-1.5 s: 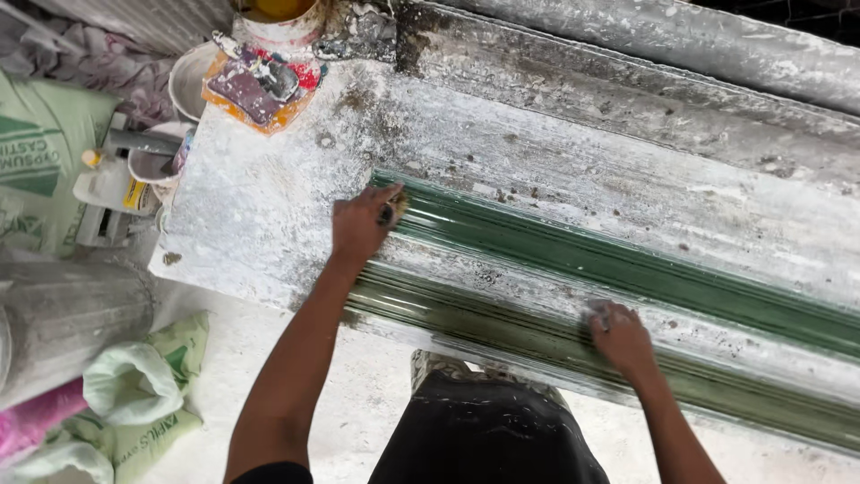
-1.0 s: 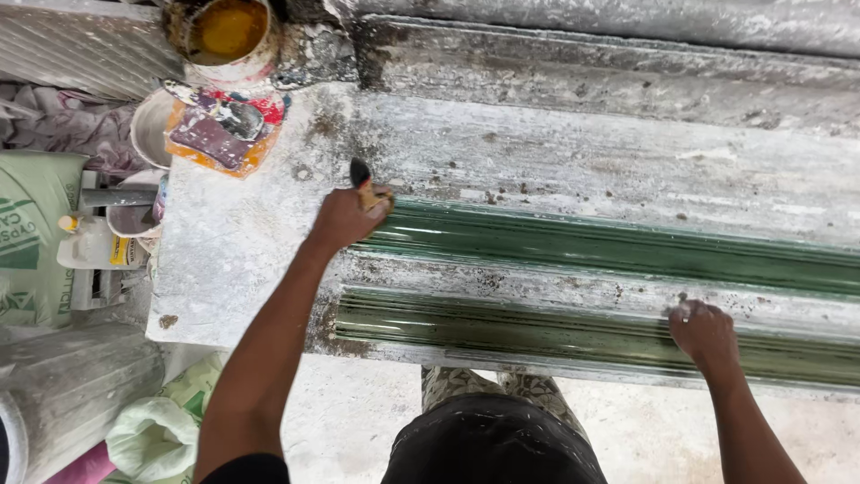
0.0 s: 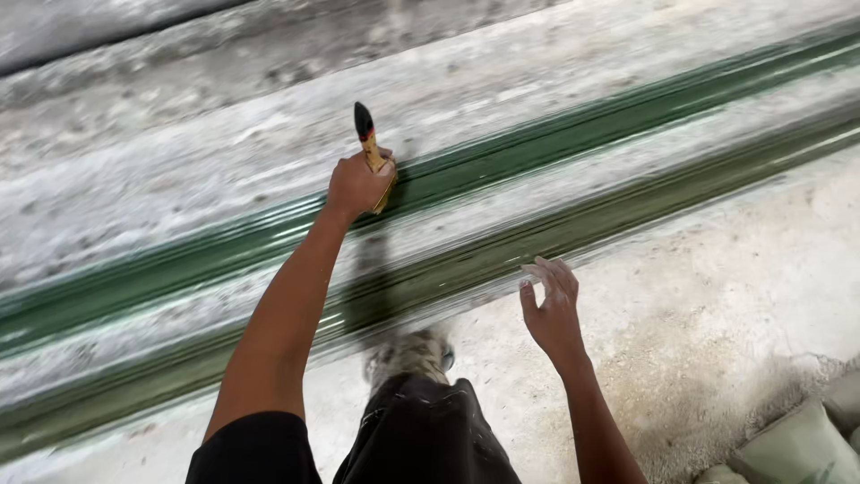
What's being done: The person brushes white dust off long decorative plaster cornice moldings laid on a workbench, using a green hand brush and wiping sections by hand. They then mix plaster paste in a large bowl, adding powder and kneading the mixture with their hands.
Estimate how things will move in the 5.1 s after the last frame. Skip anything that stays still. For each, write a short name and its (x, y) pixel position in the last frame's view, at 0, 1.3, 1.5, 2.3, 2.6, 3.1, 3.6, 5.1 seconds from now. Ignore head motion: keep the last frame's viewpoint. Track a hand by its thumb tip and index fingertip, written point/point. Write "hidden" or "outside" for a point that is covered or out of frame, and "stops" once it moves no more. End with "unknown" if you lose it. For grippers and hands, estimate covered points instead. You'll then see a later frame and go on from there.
wide paintbrush with wooden handle: (372, 153) (859, 27) outside (695, 80) (550, 115) (355, 180) (112, 271) (363, 184)
left hand: (393, 164)/(388, 158) outside/(847, 36) outside (706, 84)/(686, 78) (556, 123)/(539, 112) (361, 186)/(347, 181) (115, 269)/(111, 274) (378, 187)/(361, 182)
right hand: (524, 284)/(527, 267) outside outside (791, 66)/(777, 63) (608, 146)/(595, 144) (447, 187)/(438, 186) (291, 239)/(286, 237) (510, 316)/(506, 305)

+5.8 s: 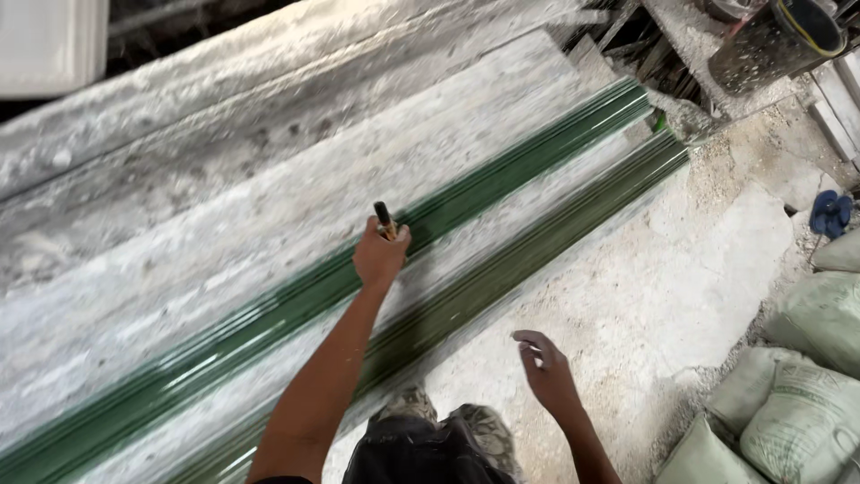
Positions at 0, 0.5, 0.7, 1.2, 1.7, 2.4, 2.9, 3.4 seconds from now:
wide paintbrush with wooden handle: (388, 227) (513, 156) (570, 128) (604, 148) outside outside outside outside
left hand: (407, 229)/(386, 225) (526, 161)/(503, 156) (577, 132)/(559, 132) (609, 153)/(597, 140) outside outside outside outside
right hand: (522, 344)/(516, 335) (622, 234)/(612, 229) (671, 217)/(660, 215) (661, 212)/(651, 208) (399, 285)/(391, 284) outside outside outside

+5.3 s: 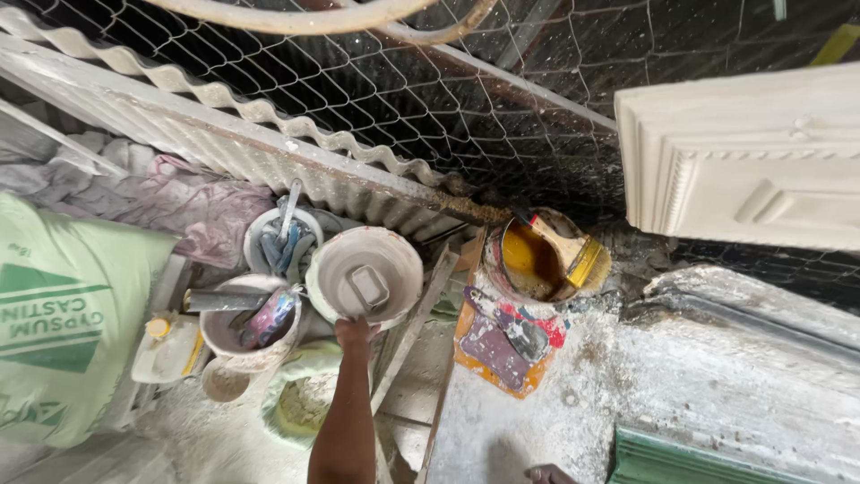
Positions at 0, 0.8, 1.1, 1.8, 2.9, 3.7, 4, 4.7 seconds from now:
plaster-coated orange mixing basin: (364, 277) (490, 436) (498, 431) outside stops
small black rectangular plastic container: (367, 286) (367, 286) (458, 374) (475, 391) (485, 379) (487, 385) (489, 384) (510, 423)
left hand: (365, 307)/(356, 310) outside outside outside/(483, 447) (507, 434)/(486, 394) (510, 418)/(475, 389) (549, 462)/(486, 398) outside/(516, 424)

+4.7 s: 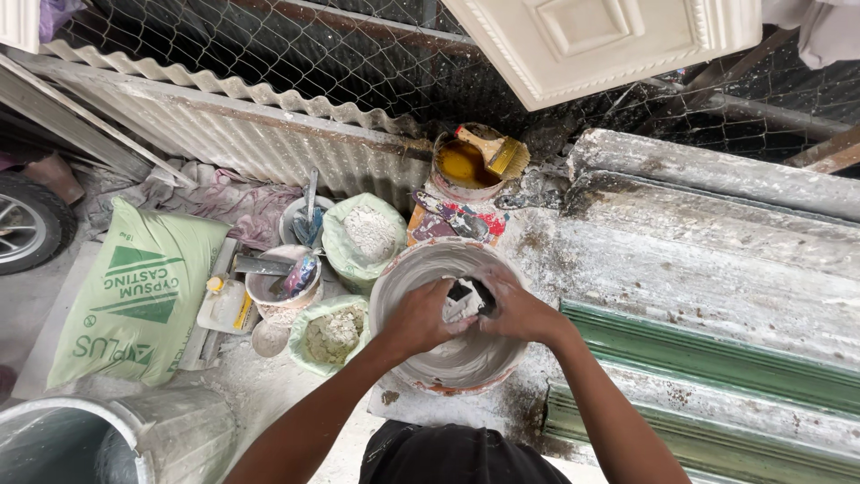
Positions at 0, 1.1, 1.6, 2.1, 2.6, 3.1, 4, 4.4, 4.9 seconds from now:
small black rectangular plastic container: (466, 301) (461, 302) (463, 295) (531, 247) (517, 246) stops
left hand: (473, 320)/(454, 280) (428, 254)/(436, 261) (446, 285)/(439, 280) (408, 279)/(414, 261) (379, 270)/(374, 257) (441, 295)/(416, 264) (405, 293)/(373, 257) (429, 257)/(414, 243) (420, 263)/(421, 235)
right hand: (481, 325)/(473, 266) (490, 273)/(471, 301) (481, 323)/(478, 269) (552, 239)/(526, 244) (547, 276)/(515, 277) (497, 275)/(504, 269) (478, 276)/(488, 239) (487, 241)/(479, 234) (490, 250)/(491, 238)

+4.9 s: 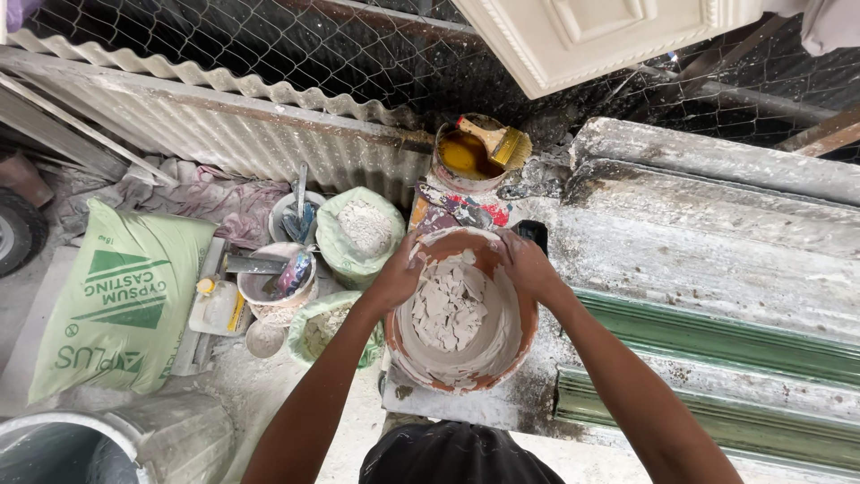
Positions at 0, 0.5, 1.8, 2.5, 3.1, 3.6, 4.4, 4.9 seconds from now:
left hand: (426, 258)/(425, 229) (414, 271)/(435, 242) (431, 253)/(430, 242) (425, 254)/(426, 240) (436, 253)/(428, 243) (431, 261)/(432, 259) (417, 248)/(416, 240) (446, 288)/(441, 257)
right hand: (495, 242)/(495, 230) (500, 229)/(495, 237) (497, 229)/(490, 236) (504, 234)/(501, 231) (457, 244)/(456, 208) (475, 244)/(483, 228) (520, 329)/(521, 311) (505, 304)/(517, 276)

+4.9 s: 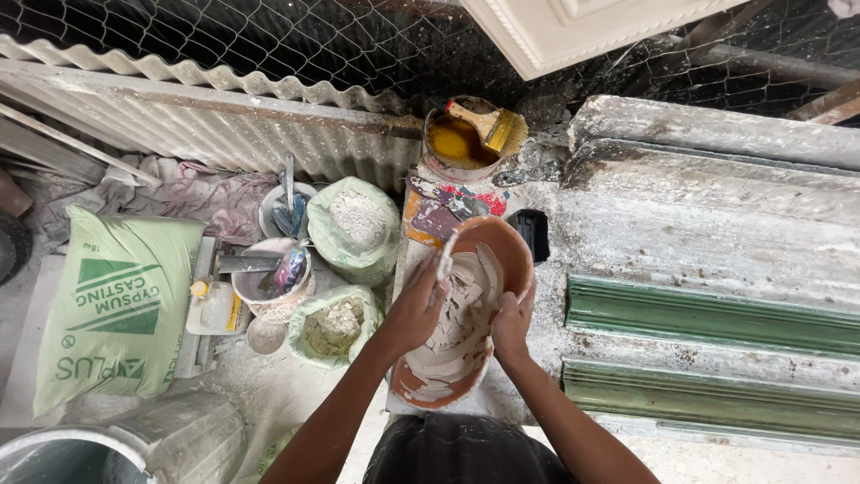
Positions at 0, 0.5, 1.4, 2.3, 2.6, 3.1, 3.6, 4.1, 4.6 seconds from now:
plaster-coated orange mixing basin: (460, 312) (467, 310) (499, 286) (482, 289) (502, 347) (473, 316) (466, 337) (470, 350) (465, 335)
plaster-spattered putty knife: (450, 198) (450, 198) (450, 198) (450, 198) (450, 198) (450, 198) (450, 198) (464, 202) (475, 283)
left hand: (444, 285)/(437, 252) (406, 296)/(410, 275) (418, 291)/(424, 274) (422, 289)/(438, 278) (456, 319)/(477, 310) (375, 292)/(405, 277) (393, 250)/(406, 259) (446, 209)/(453, 197) (452, 313)/(452, 286)
right hand: (505, 295)/(517, 265) (530, 276)/(525, 253) (553, 295)/(524, 279) (553, 290)/(522, 285) (565, 326)/(530, 318) (557, 282)/(528, 275) (532, 301)/(529, 285) (534, 294)/(521, 290) (518, 258)/(499, 261)

